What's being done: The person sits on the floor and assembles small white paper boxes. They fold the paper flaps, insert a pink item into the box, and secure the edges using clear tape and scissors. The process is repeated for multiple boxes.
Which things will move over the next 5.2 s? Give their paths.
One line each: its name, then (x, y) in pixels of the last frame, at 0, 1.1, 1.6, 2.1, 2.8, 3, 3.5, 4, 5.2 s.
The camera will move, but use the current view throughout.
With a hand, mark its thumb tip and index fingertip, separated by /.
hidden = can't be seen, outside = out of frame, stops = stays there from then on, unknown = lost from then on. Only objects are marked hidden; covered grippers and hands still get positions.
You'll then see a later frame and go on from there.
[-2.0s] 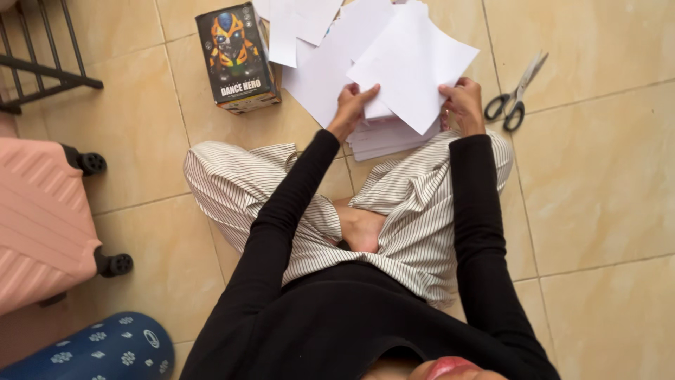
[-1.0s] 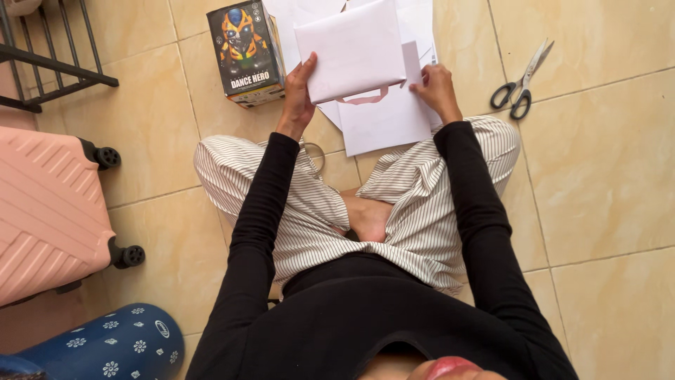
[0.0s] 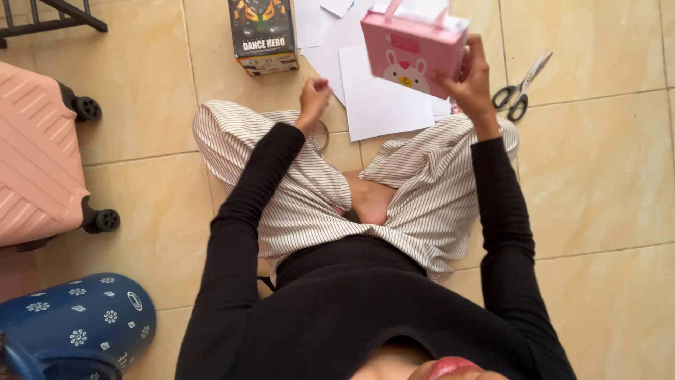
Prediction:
pink box partly wrapped in white paper: (413, 51) (417, 52) (387, 65) (381, 69) (388, 82) (388, 82) (388, 82) (388, 82) (387, 74)
small white paper sheet: (384, 97) (372, 81) (377, 77) (378, 76) (376, 86) (377, 88) (378, 88) (378, 86) (382, 71)
left hand: (331, 87)/(325, 81) (359, 111)/(337, 85) (359, 112)/(354, 93) (353, 110)/(351, 91) (358, 111)/(352, 106) (358, 114)/(354, 108) (357, 115)/(355, 110) (362, 112)/(360, 98) (379, 87)/(360, 66)
right hand: (430, 70)/(450, 43) (413, 87)/(411, 71) (389, 101)/(376, 89) (389, 101)/(371, 90) (384, 125)/(380, 90) (383, 121)/(376, 90) (389, 120)/(381, 93) (389, 120)/(379, 94) (394, 94)/(403, 74)

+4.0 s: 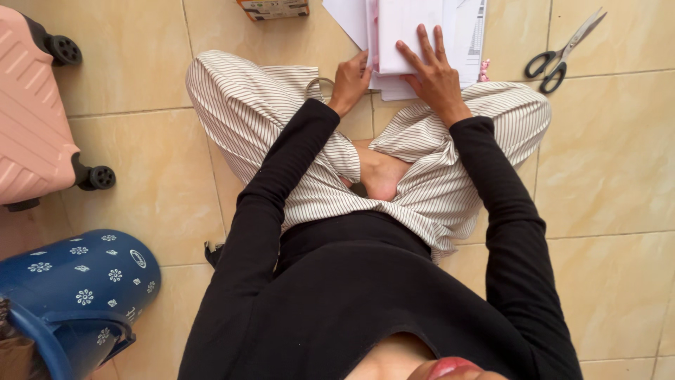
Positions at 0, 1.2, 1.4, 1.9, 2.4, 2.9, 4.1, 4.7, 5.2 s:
pink box partly wrapped in white paper: (410, 34) (410, 20) (409, 20) (409, 29) (415, 31) (406, 29) (415, 34) stops
small white paper sheet: (403, 42) (409, 27) (408, 26) (405, 33) (413, 36) (408, 36) (412, 37) (408, 38) (397, 35)
left hand: (373, 64)/(373, 46) (396, 34)/(376, 2) (399, 37)/(377, 5) (378, 69)/(371, 62) (386, 72)/(381, 69) (385, 75)/(384, 75) (392, 77)/(380, 77) (386, 69)/(375, 63) (388, 81)/(365, 66)
right hand: (404, 78)/(398, 45) (414, 45)/(428, 20) outside (410, 9)/outside (415, 11)/outside (407, 8)/outside (401, 8)/outside (398, 9)/outside (420, 14)/outside

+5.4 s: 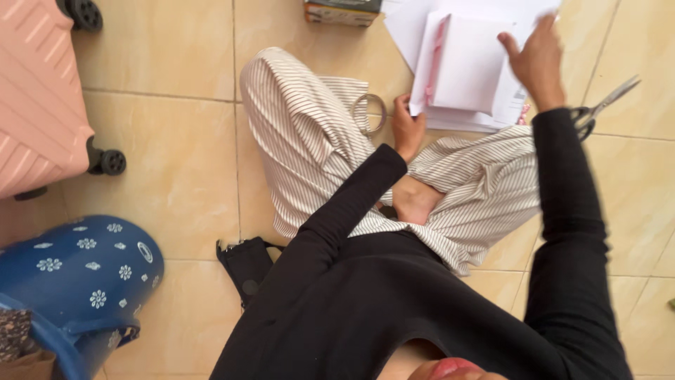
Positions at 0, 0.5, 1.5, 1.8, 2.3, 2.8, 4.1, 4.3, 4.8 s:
pink box partly wrapped in white paper: (468, 64) (468, 62) (502, 50) (501, 43) (485, 48) (483, 48) (508, 36) (511, 31) (514, 27)
small white paper sheet: (462, 70) (468, 70) (487, 38) (487, 37) (475, 50) (481, 47) (491, 40) (499, 34) (499, 32)
large white paper sheet: (405, 30) (405, 30) (405, 30) (440, 19) (419, 40) (464, 14) stops
left hand: (423, 108)/(411, 93) (421, 94)/(415, 92) (435, 46)/(435, 37) (436, 41)/(431, 19) (427, 85)/(420, 72) (434, 73)/(431, 52) (447, 49)/(442, 32) (454, 45)/(449, 30) (448, 43)/(450, 23)
right hand: (498, 43)/(541, 16) (486, 68)/(500, 68) (512, 57)/(521, 71) (513, 49)/(526, 63) (500, 53)/(517, 50) (494, 48)/(516, 47) (483, 86)/(500, 35) (481, 83)/(504, 34) (483, 77)/(511, 28)

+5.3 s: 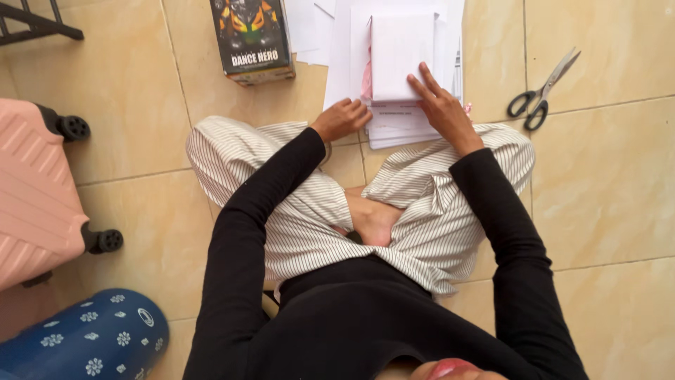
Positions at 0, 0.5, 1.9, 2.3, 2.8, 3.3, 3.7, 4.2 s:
pink box partly wrapped in white paper: (402, 57) (401, 54) (404, 74) (405, 77) (405, 90) (401, 95) stops
small white paper sheet: (393, 61) (391, 60) (395, 69) (396, 72) (398, 88) (392, 108) stops
roll of clear tape: (322, 152) (322, 152) (322, 152) (322, 152) (322, 152) (322, 152) (307, 148) (317, 133)
left hand: (359, 117)/(361, 114) (369, 104)/(374, 97) (364, 97)/(369, 93) (369, 94)/(375, 87) (366, 93)/(377, 82) (334, 101)/(336, 84) (285, 100)/(279, 101) (290, 88)/(285, 88)
right hand: (421, 106)/(409, 76) (413, 112)/(410, 71) (424, 104)/(425, 99) (419, 102)/(423, 98) (418, 98)/(419, 85) (399, 119)/(407, 100) (322, 165)/(316, 160) (321, 154)/(323, 149)

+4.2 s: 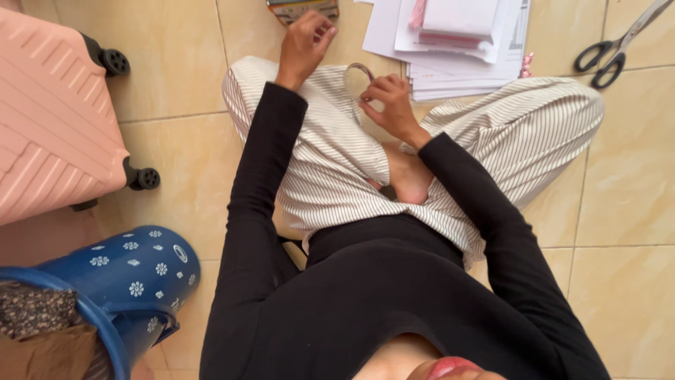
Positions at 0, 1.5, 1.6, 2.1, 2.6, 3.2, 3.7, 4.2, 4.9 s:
roll of clear tape: (360, 83) (406, 71) (403, 68) (402, 68) (410, 92) (405, 91) (401, 82) (411, 67) (421, 50)
left hand: (336, 28)/(331, 28) (406, 87)/(412, 79) (405, 86)/(413, 82) (401, 92)/(414, 94) (394, 71)/(387, 42) (392, 68)/(389, 51) (394, 73)/(383, 68) (395, 79)/(389, 88) (411, 80)/(414, 61)
right hand: (363, 105)/(365, 100) (425, 86)/(423, 69) (423, 90)/(418, 73) (421, 87)/(416, 87) (439, 90)/(428, 96) (433, 102)/(426, 103) (419, 104)/(417, 89) (412, 97)/(425, 41) (444, 39)/(434, 28)

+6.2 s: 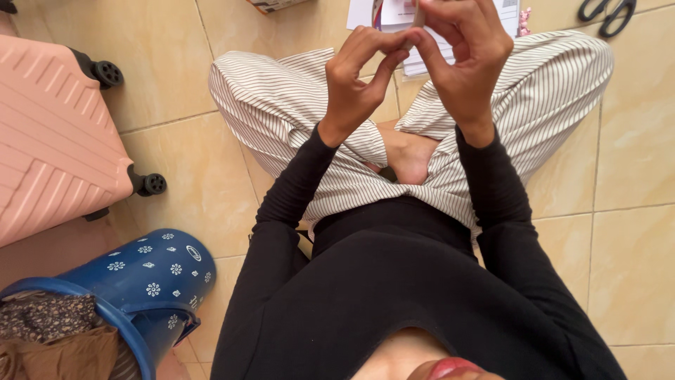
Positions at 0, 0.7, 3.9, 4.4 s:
roll of clear tape: (397, 15) (395, 12) (368, 5) (382, 13)
left hand: (405, 51)/(405, 35) (403, 59)/(410, 45) (367, 16)/(353, 25) outside
right hand: (412, 27)/(426, 4) (418, 24)/(432, 17) unknown

